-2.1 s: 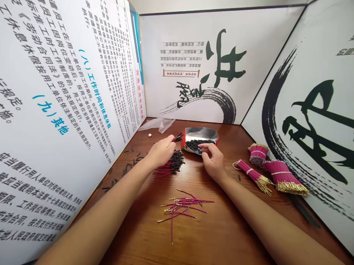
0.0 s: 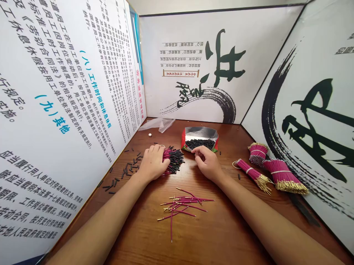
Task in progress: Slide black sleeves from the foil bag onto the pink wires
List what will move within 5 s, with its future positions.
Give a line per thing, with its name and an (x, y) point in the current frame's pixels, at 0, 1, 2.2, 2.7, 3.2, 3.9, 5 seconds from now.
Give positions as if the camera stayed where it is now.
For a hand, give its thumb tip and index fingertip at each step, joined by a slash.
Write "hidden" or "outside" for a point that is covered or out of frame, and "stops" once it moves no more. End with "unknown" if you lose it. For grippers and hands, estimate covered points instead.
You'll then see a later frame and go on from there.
left hand: (166, 158)/(167, 152) (163, 159)/(166, 160) (161, 165)/(167, 161) (167, 164)/(168, 165) (166, 165)/(167, 165) (167, 170)/(165, 173) (166, 169)/(166, 172)
right hand: (197, 157)/(192, 155) (182, 164)/(180, 164) (177, 164)/(176, 166) (177, 163)/(176, 166) (176, 164)/(175, 165) (184, 158)/(181, 159) (198, 148)/(195, 149)

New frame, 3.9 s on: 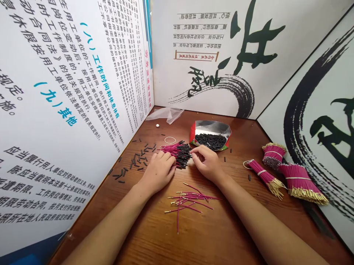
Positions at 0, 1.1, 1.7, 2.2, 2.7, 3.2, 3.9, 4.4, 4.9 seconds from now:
bunch of pink wires with bare brass terminals: (188, 200) (188, 200) (188, 200) (189, 200) (189, 200) (195, 203) (195, 200) (184, 189) (185, 189)
left hand: (175, 165)/(173, 168) (175, 164)/(175, 167) (180, 178)/(187, 177) (177, 196)/(188, 195) (177, 197)/(177, 200) (196, 217)/(210, 195) (184, 201)/(187, 203) (180, 197)/(179, 198) (177, 196)/(178, 197)
right hand: (193, 154)/(190, 155) (209, 145)/(205, 145) (216, 143)/(213, 141) (216, 143)/(212, 141) (215, 144)/(211, 142) (215, 144)/(211, 142) (214, 144)/(210, 143) (213, 145)/(210, 143) (202, 150)/(199, 151)

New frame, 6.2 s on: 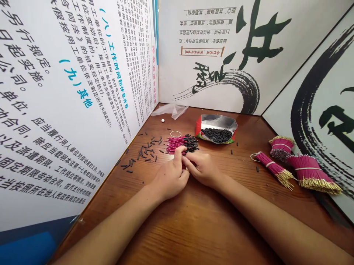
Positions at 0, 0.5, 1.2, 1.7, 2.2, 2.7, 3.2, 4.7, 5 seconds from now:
bunch of pink wires with bare brass terminals: (184, 161) (184, 163) (184, 162) (184, 163) (183, 162) (184, 156) (172, 158) (181, 162) (181, 160)
left hand: (185, 169)/(186, 150) (185, 168)/(189, 157) (184, 165)/(182, 170) (182, 167)/(186, 167) (185, 165)/(190, 162) (197, 170)/(191, 149) (177, 147)/(183, 163) (195, 162)/(184, 176) (193, 163)/(182, 169)
right hand: (183, 158)/(189, 168) (185, 158)/(192, 167) (189, 152)/(197, 162) (185, 156)/(194, 167) (188, 154)/(195, 163) (184, 149)/(187, 160) (186, 152)/(184, 163) (187, 152)/(186, 160) (187, 152)/(186, 160)

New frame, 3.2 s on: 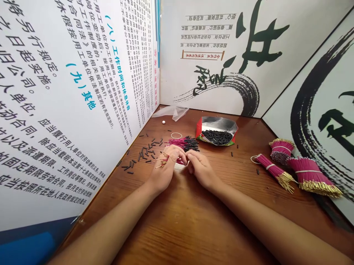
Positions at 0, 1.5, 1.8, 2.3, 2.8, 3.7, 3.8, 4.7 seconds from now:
bunch of pink wires with bare brass terminals: (173, 159) (182, 163) (182, 161) (186, 159) (188, 163) stops
left hand: (178, 149)/(184, 165) (196, 164)/(185, 177) (193, 164)/(183, 170) (189, 165)/(186, 166) (189, 169)/(188, 171) (187, 171)/(190, 172) stops
right hand: (187, 154)/(185, 164) (188, 154)/(187, 161) (187, 154)/(187, 162) (191, 151)/(188, 158) (212, 136)/(209, 139) (219, 133)/(218, 135) (219, 132)/(218, 134) (215, 134)/(214, 134)

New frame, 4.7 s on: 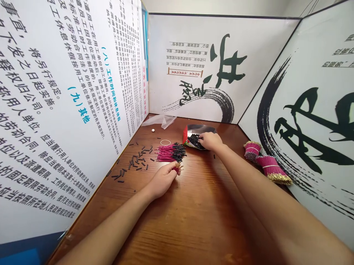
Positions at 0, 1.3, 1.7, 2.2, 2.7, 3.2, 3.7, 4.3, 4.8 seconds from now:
bunch of pink wires with bare brass terminals: (177, 168) (198, 154) (199, 154) (198, 153) (197, 153) (196, 153) (195, 152) (193, 150) (193, 149)
left hand: (176, 174)/(178, 175) (204, 160)/(201, 158) (204, 156)/(202, 155) stops
right hand: (200, 140)/(199, 140) (208, 149)/(205, 146) (208, 146)/(203, 144) (208, 146)/(203, 144) (207, 147)/(202, 144) (206, 149)/(202, 145) (203, 149)/(203, 146) (205, 151)/(203, 148) (203, 149)/(198, 148)

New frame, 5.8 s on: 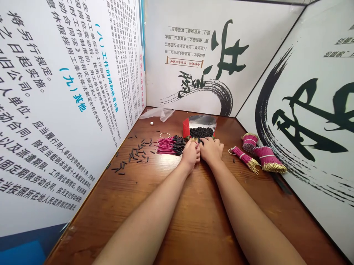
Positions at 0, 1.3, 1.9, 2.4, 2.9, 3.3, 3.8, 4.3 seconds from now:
left hand: (199, 145)/(195, 145) (198, 144)/(196, 144) (200, 146)/(196, 145) (203, 146)/(198, 145) (206, 145)/(200, 145) (205, 146)/(202, 145) (204, 143)/(200, 145) (201, 144)/(198, 145)
right hand: (201, 142)/(199, 141) (208, 137)/(203, 134) (208, 144)/(204, 144) (211, 142)/(207, 141) (210, 142)/(206, 141) (209, 142)/(206, 140) (203, 141)/(206, 139) (200, 142)/(206, 139)

